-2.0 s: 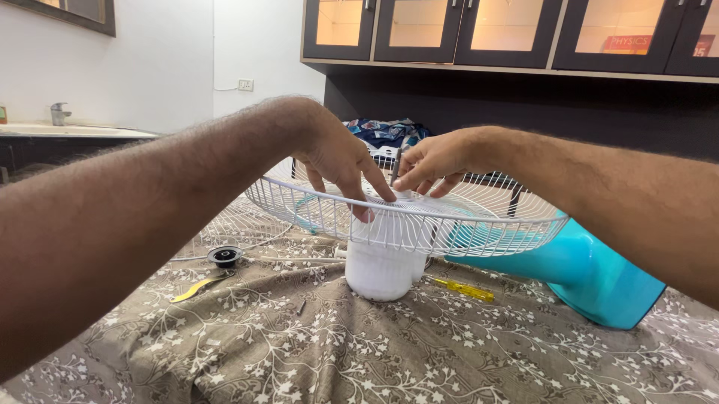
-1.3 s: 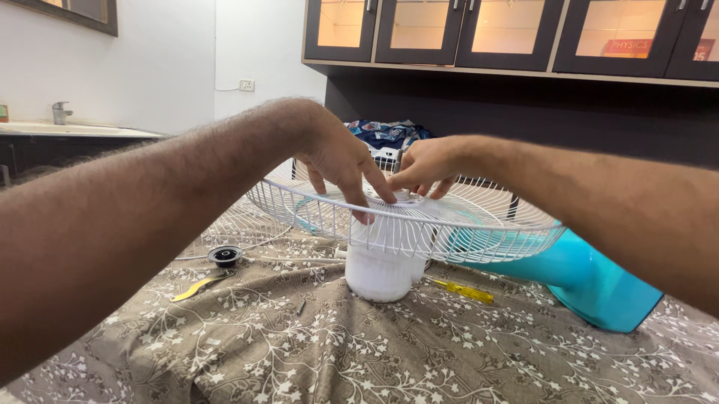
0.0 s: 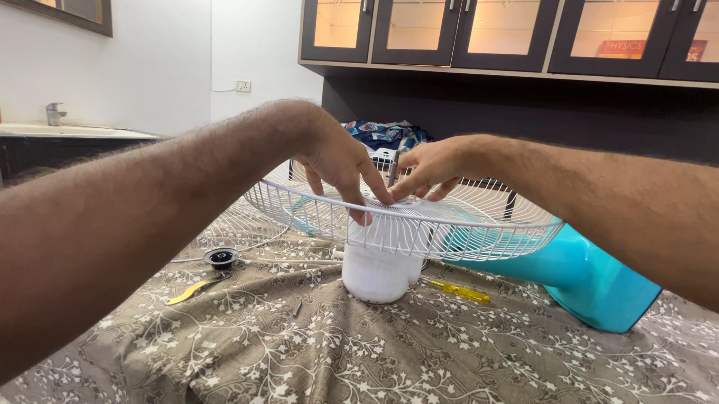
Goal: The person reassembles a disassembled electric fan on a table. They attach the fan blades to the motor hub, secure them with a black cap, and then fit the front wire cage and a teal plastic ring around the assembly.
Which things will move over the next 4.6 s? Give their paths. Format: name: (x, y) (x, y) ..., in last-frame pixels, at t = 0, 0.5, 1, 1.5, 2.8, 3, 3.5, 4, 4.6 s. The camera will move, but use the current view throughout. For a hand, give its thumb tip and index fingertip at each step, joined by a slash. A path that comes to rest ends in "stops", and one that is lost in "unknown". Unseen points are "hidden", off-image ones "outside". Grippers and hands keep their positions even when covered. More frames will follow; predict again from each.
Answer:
left hand: (365, 226)/(393, 208) (365, 228)/(391, 209) (365, 229)/(391, 210) (364, 231)/(390, 207) (366, 235)/(390, 214) (368, 236)/(392, 213) (368, 233)/(389, 211) (369, 236)/(377, 208) (367, 235)/(379, 210)
right hand: (391, 198)/(401, 182) (388, 194)/(397, 182) (393, 198)/(410, 195) (389, 196)/(401, 192) (387, 198)/(407, 199) (386, 192)/(406, 196) (391, 201)/(411, 200) (393, 200)/(397, 197) (379, 195)/(405, 202)

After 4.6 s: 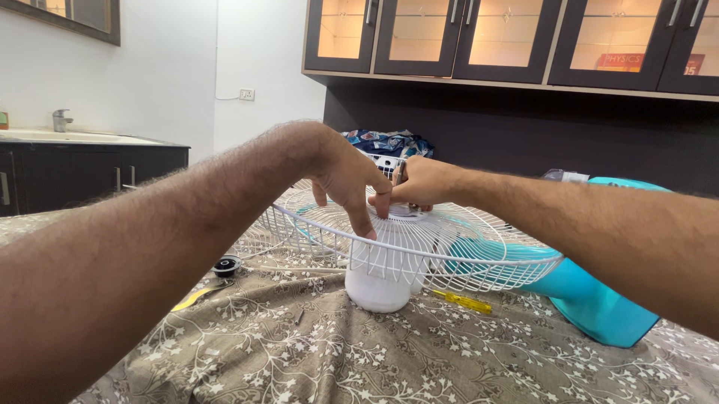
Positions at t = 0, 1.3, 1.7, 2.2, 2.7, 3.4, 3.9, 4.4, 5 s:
teal table fan with white rear wire cage: (418, 247) (421, 244) (419, 246) (421, 246) (421, 239) (423, 240) (423, 239) (438, 214) (427, 221)
left hand: (369, 242)/(381, 217) (372, 241)/(369, 202) (369, 242)/(358, 206) (368, 240)/(369, 200) (373, 217)/(378, 195) (357, 269)/(336, 259) (401, 256)/(396, 227) (406, 203)/(401, 196) (363, 208)/(361, 209)
right hand: (382, 202)/(407, 210) (410, 207)/(401, 206) (407, 208)/(401, 201) (400, 210)/(408, 211) (417, 184)/(421, 192) (556, 224)/(551, 202) (522, 289)/(510, 256) (498, 257)/(496, 230) (491, 255)/(496, 235)

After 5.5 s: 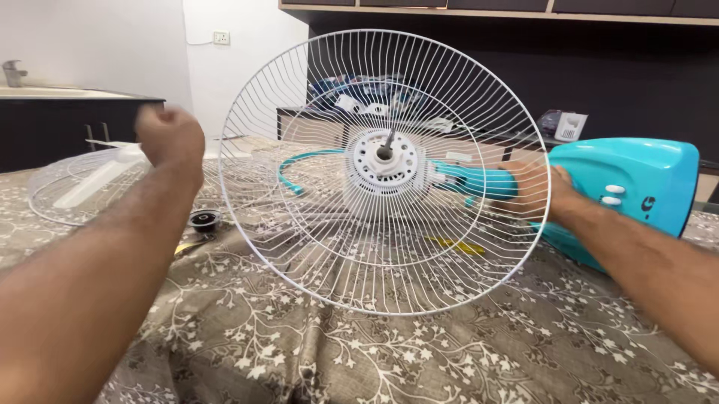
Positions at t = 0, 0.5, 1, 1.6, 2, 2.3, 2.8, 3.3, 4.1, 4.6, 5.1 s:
left hand: (177, 112)/(181, 114) (395, 182)/(376, 148) (388, 182)/(386, 152) (378, 176)/(385, 153) (371, 172)/(384, 141) (368, 173)/(382, 138) (368, 174)/(378, 142) (404, 213)/(352, 130) (401, 218)/(350, 139) stops
right hand: (494, 209)/(502, 185) (555, 98)/(551, 88) (393, 182)/(406, 147) (395, 185)/(405, 152) (396, 186)/(405, 154) (399, 184)/(405, 154) (398, 184)/(404, 154) (379, 173)/(381, 143) (388, 179)/(397, 160) (390, 179)/(399, 150) (379, 178)/(402, 160)

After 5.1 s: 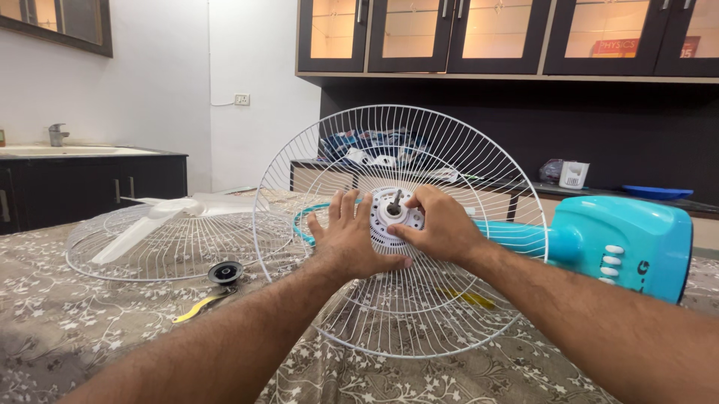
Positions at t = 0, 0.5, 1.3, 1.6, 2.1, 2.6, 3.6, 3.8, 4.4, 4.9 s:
white three-blade fan propeller: (175, 206) (175, 206) (175, 206) (175, 206) (175, 206) (175, 206) (175, 206) (175, 206) (176, 208) (164, 107)
left hand: (409, 266)/(362, 196) (401, 255)/(368, 200) (274, 226)/(290, 230) (276, 217)/(293, 221) (284, 213)/(297, 213) (278, 220)/(298, 236) (267, 215)/(297, 240) (242, 207)/(252, 224) (164, 241)/(143, 227) (164, 186)/(160, 156)
right hand: (390, 232)/(411, 215) (409, 235)/(419, 206) (555, 214)/(511, 253) (554, 215)/(518, 219) (544, 221)/(515, 229) (551, 233)/(504, 246) (409, 297)/(410, 290) (407, 302)/(411, 299) (408, 305)/(411, 302) (404, 303)/(409, 296)

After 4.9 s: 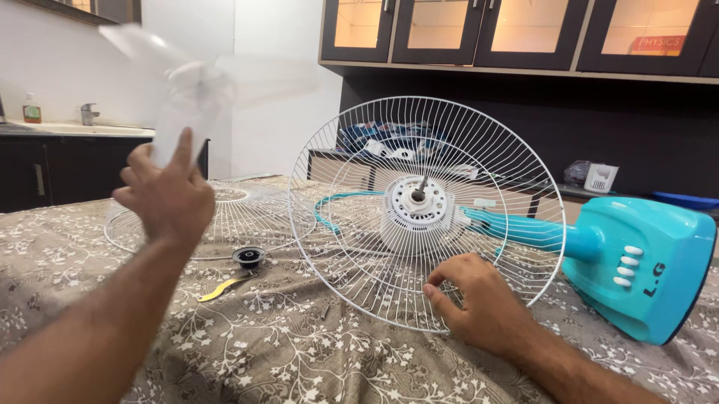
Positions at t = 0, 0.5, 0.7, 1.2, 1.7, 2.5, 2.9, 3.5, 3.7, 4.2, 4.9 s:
white three-blade fan propeller: (200, 85) (438, 165) (431, 174) (433, 175) (425, 186) stops
black round blade cap: (249, 257) (249, 257) (249, 257) (249, 257) (249, 257) (249, 257) (249, 257) (249, 257) (249, 257) (249, 257) (257, 242)
left hand: (195, 165)/(192, 135) (366, 237)/(385, 204) (366, 248)/(383, 213) (373, 241)/(389, 209) (390, 252)/(384, 217) (422, 226)/(415, 180) (396, 159)/(373, 163) (399, 183)/(378, 190) (400, 193)/(387, 175) (411, 230)/(409, 188) (264, 253)/(253, 248)
right hand: (427, 293)/(431, 287) (535, 203)/(497, 213) (530, 211)/(506, 216) (535, 221)/(525, 226) (517, 224)/(527, 227) (441, 280)/(438, 284) (457, 243)/(458, 233) (438, 260)/(443, 234) (429, 263)/(437, 230) (423, 265)/(444, 221) (421, 277)/(434, 231)

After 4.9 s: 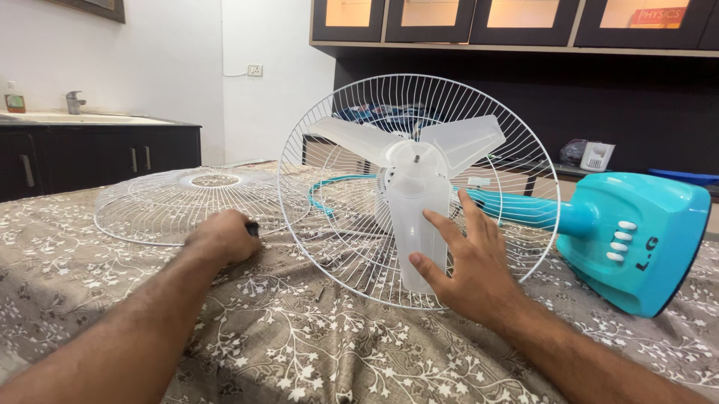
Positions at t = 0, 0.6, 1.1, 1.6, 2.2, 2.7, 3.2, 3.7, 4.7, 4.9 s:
black round blade cap: (249, 229) (399, 158) (428, 150) (424, 158) stops
left hand: (257, 240)/(247, 235) (409, 168)/(406, 132) (432, 160)/(419, 137) (425, 170)/(413, 140) (429, 160)/(418, 139) (430, 161)/(417, 144) (432, 168)/(414, 144) (427, 179)/(406, 148) (427, 166)/(419, 142) (433, 163)/(413, 148)
right hand: (416, 260)/(429, 213) (426, 261)/(434, 216) (425, 261)/(433, 215) (425, 260)/(433, 214) (428, 260)/(435, 215) (428, 260)/(435, 213) (428, 259)/(435, 216) (428, 261)/(435, 216) (426, 259)/(435, 216) (430, 252)/(440, 208)

